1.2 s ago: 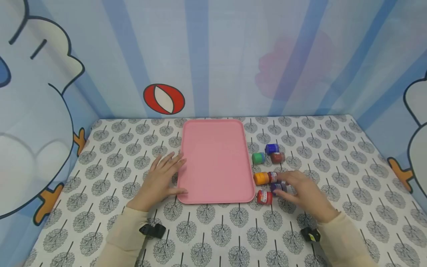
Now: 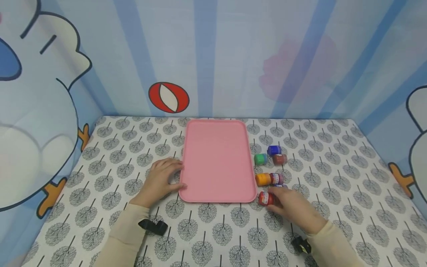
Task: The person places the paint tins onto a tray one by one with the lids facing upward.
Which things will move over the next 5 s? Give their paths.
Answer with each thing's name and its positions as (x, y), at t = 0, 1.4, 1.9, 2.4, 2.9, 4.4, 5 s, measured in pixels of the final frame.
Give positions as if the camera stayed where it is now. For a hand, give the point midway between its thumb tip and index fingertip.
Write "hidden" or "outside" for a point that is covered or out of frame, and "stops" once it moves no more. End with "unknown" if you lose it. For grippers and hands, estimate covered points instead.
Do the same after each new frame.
red paint tin: (266, 199) (253, 189) (241, 189) (234, 189) stops
right hand: (262, 194) (249, 185) (237, 185) (230, 185) (227, 185) (253, 172) (261, 174)

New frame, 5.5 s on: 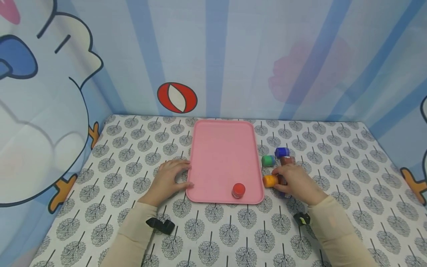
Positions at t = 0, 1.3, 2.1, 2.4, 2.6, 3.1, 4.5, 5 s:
yellow paint tin: (270, 181) (268, 177) (255, 176) (247, 178) (245, 178) (241, 178) stops
right hand: (268, 177) (262, 173) (251, 172) (244, 173) (242, 174) (238, 174) (247, 170) (254, 168)

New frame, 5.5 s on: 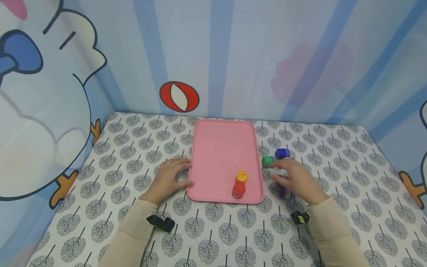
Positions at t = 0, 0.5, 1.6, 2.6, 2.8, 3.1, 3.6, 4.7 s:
dark red paint tin: (284, 180) (284, 180) (284, 181) (283, 175) (281, 174) (275, 171) (262, 170) (246, 165)
right hand: (265, 168) (275, 171) (280, 178) (275, 173) (273, 171) (268, 168) (257, 166) (243, 162)

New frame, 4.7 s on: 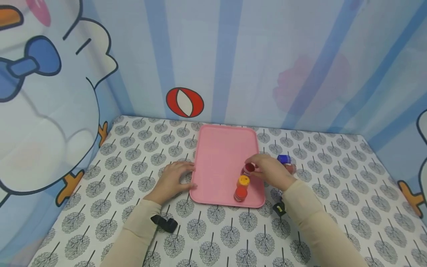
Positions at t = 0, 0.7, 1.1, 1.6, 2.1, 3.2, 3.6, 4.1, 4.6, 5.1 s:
right hand: (245, 166) (240, 166) (240, 166) (241, 165) (245, 163) (257, 167) (262, 171) (268, 177) (276, 181) (281, 187)

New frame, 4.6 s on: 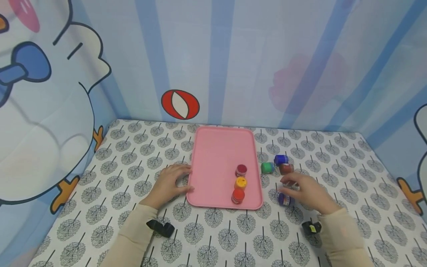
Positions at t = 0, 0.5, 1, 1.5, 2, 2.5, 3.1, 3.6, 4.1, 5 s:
purple paint tin: (285, 200) (285, 200) (286, 199) (286, 199) (286, 197) (284, 193) (278, 191) (270, 190) (263, 192) (253, 196)
right hand: (274, 182) (279, 188) (279, 193) (280, 195) (279, 194) (275, 189) (270, 185) (263, 185) (256, 188) (247, 191)

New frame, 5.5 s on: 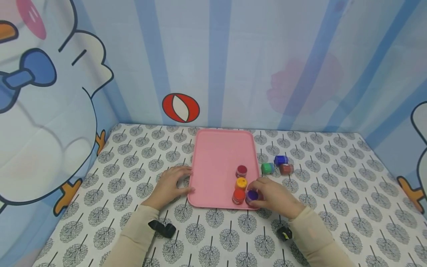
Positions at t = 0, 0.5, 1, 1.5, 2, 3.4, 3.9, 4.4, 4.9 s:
right hand: (246, 193) (246, 193) (250, 187) (255, 181) (259, 177) (279, 165) (282, 164) stops

